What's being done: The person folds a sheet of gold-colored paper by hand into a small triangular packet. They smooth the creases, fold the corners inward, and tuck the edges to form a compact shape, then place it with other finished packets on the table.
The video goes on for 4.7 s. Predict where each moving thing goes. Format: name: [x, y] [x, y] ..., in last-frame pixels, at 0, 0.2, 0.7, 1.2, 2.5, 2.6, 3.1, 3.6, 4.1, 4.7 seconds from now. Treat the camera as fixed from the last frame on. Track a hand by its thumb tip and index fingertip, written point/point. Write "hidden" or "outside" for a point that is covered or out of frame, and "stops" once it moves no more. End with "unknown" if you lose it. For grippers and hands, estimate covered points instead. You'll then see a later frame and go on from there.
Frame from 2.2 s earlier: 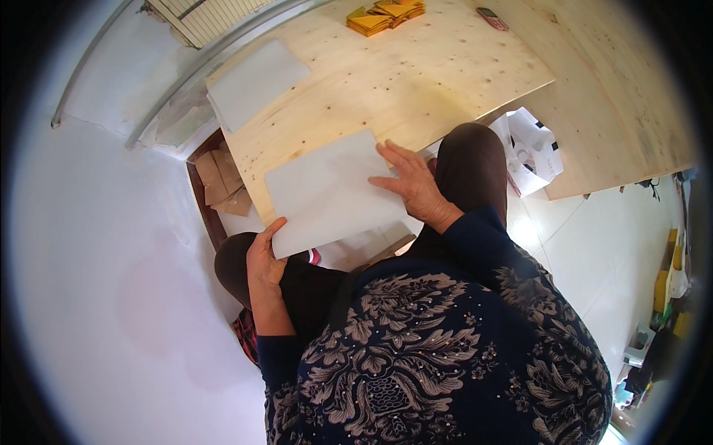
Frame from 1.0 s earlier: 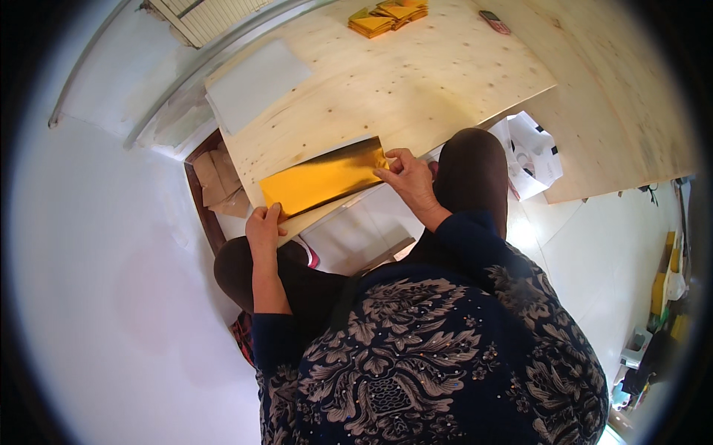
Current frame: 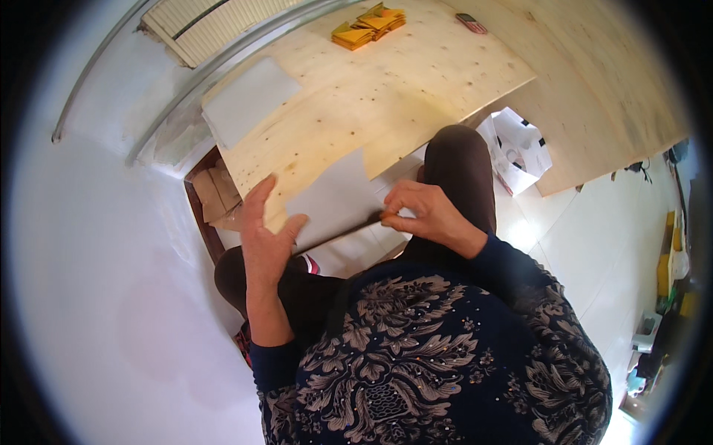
gold foil paper sheet with white back: [338, 211] [379, 245] [403, 242] [411, 241] [414, 221] [414, 221] [418, 235] [415, 243] [417, 243] [372, 229]
left hand: [301, 219]/[270, 180] [374, 248]/[354, 167] [389, 219]/[380, 216] [398, 238]/[375, 209] [404, 240]/[394, 222] [402, 240]/[393, 225] [397, 234]/[391, 225] [395, 227]/[384, 223] [391, 229]/[381, 223] [351, 210]/[339, 208]
right hand: [388, 224]/[391, 215] [426, 252]/[434, 244] [449, 245]/[458, 236] [432, 241]/[451, 240] [437, 226]/[443, 218] [440, 224]/[445, 213] [414, 212]/[413, 200] [414, 227]/[409, 216] [413, 217]/[404, 201] [429, 216]/[431, 199]

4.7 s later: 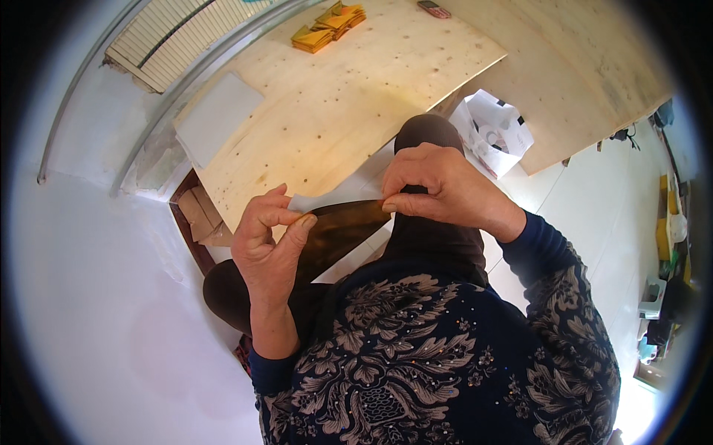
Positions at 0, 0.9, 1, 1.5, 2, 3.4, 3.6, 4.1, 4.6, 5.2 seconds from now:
gold foil paper sheet with white back: [334, 234] [391, 218] [409, 213] [425, 207] [427, 201] [405, 188] [403, 190] [397, 207] [403, 232] [400, 231]
left hand: [311, 217]/[298, 217] [337, 213]/[332, 207] [358, 205]/[355, 199] [360, 222]/[361, 188] [374, 200]/[373, 193] [314, 174]/[309, 172] [302, 182]/[293, 178] [340, 212]/[322, 179] [401, 208]/[390, 206] [392, 210]/[380, 210]
right hand: [393, 213]/[393, 195] [454, 154]/[450, 154] [468, 161]/[467, 164] [484, 176]/[479, 181] [485, 177]/[485, 175] [473, 181]/[476, 178] [471, 180]/[477, 175] [428, 215]/[437, 190] [421, 227]/[426, 201] [415, 220]/[420, 203]

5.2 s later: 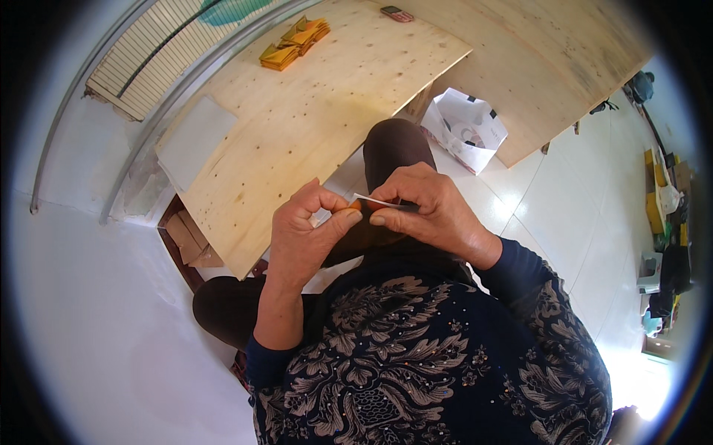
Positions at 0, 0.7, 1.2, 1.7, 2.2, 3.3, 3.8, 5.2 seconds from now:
gold foil paper sheet with white back: [363, 234] [363, 242] [361, 246] [328, 232] [325, 235] [353, 205] [309, 185] [317, 214]
left hand: [354, 214]/[343, 216] [355, 220]/[347, 218] [350, 219]/[345, 218] [292, 204]/[292, 199] [278, 205]/[276, 200] [310, 243]/[296, 202] [263, 244]/[248, 237] [242, 247]/[221, 231]
right hand: [375, 222]/[379, 205] [371, 223]/[377, 216] [367, 227]/[374, 218] [363, 228]/[373, 209] [371, 204]/[374, 201] [432, 160]/[424, 155] [467, 132]/[453, 132] [442, 123]/[428, 119]

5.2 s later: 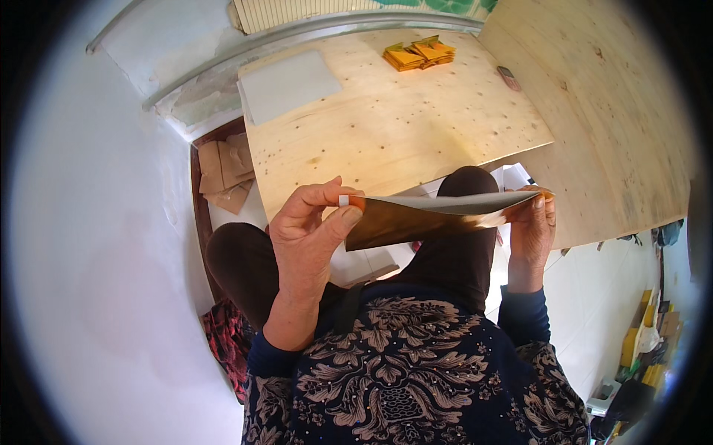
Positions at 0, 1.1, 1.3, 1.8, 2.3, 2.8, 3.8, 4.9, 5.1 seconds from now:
gold foil paper sheet with white back: [429, 218] [413, 210] [418, 200] [427, 216] [428, 214] [425, 211] [420, 214] [324, 182] [322, 181]
left hand: [355, 211]/[340, 184] [369, 275]/[339, 254] [355, 243]/[339, 232] [351, 224]/[332, 216] [352, 212]/[338, 185] [347, 206]/[333, 194] [328, 209]/[320, 198] [270, 184]/[265, 184] [271, 184]/[266, 184]
right hand: [540, 198]/[530, 190] [547, 195]/[534, 188] [548, 198]/[535, 191] [546, 197]/[534, 188] [545, 198]/[535, 186] [542, 197]/[535, 185] [532, 195]/[526, 184] [361, 157]/[374, 140] [362, 158]/[372, 144]

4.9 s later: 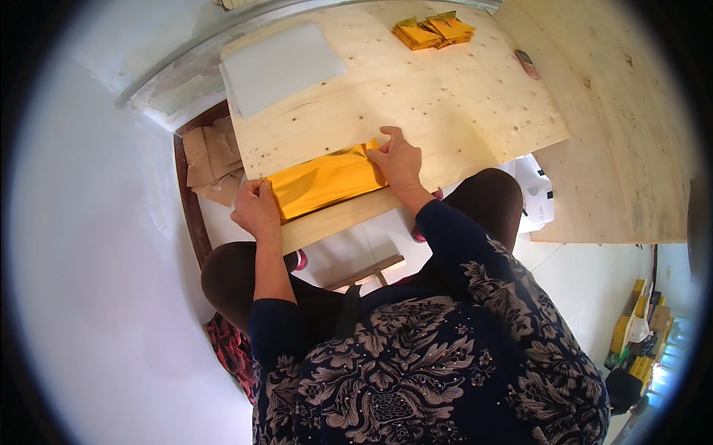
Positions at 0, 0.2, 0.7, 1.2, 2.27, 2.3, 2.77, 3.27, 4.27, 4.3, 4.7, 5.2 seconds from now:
gold foil paper sheet with white back: [328, 181] [325, 180] [326, 178] [323, 181] [332, 178] [332, 177] [325, 182] [310, 188] [320, 183] [321, 182] [309, 188] [319, 183]
left hand: [265, 184]/[259, 185] [266, 185]/[260, 186] [301, 180]/[285, 181] [298, 202]/[264, 186] [301, 199]/[279, 175] [301, 200]/[280, 175] [296, 197]/[272, 176] [367, 182]/[347, 153] [290, 197]/[271, 175] [290, 197]/[270, 175] [365, 180]/[344, 152] [294, 190]/[270, 171]
right hand: [369, 152]/[384, 131] [370, 152]/[381, 137] [367, 162]/[368, 151] [360, 185]/[370, 146] [268, 197]/[271, 164] [264, 197]/[267, 166] [346, 185]/[348, 155] [362, 184]/[359, 156] [332, 177]/[337, 142] [342, 174]/[347, 142] [360, 170]/[359, 143] [327, 177]/[326, 147]

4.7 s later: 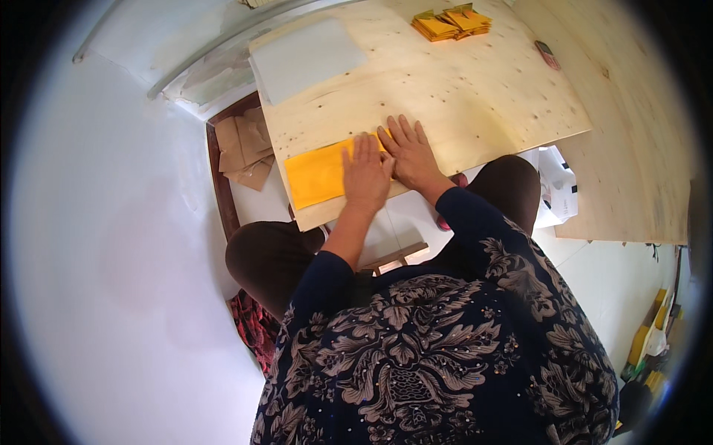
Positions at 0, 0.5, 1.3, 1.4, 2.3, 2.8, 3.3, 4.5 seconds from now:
gold foil paper sheet with white back: [334, 170] [344, 165] [343, 179] [346, 182] [358, 179] [396, 220] [443, 278] [453, 261]
left hand: [388, 164]/[368, 137] [320, 172]/[298, 154] [323, 191]/[296, 172] [332, 196]/[306, 173] unknown
right hand: [383, 154]/[382, 129] [352, 160]/[351, 132] [359, 183]/[356, 153] [360, 188]/[356, 157] [417, 179]/[415, 187] [433, 237]/[437, 234] [475, 301]/[484, 297] [496, 268]/[496, 264]

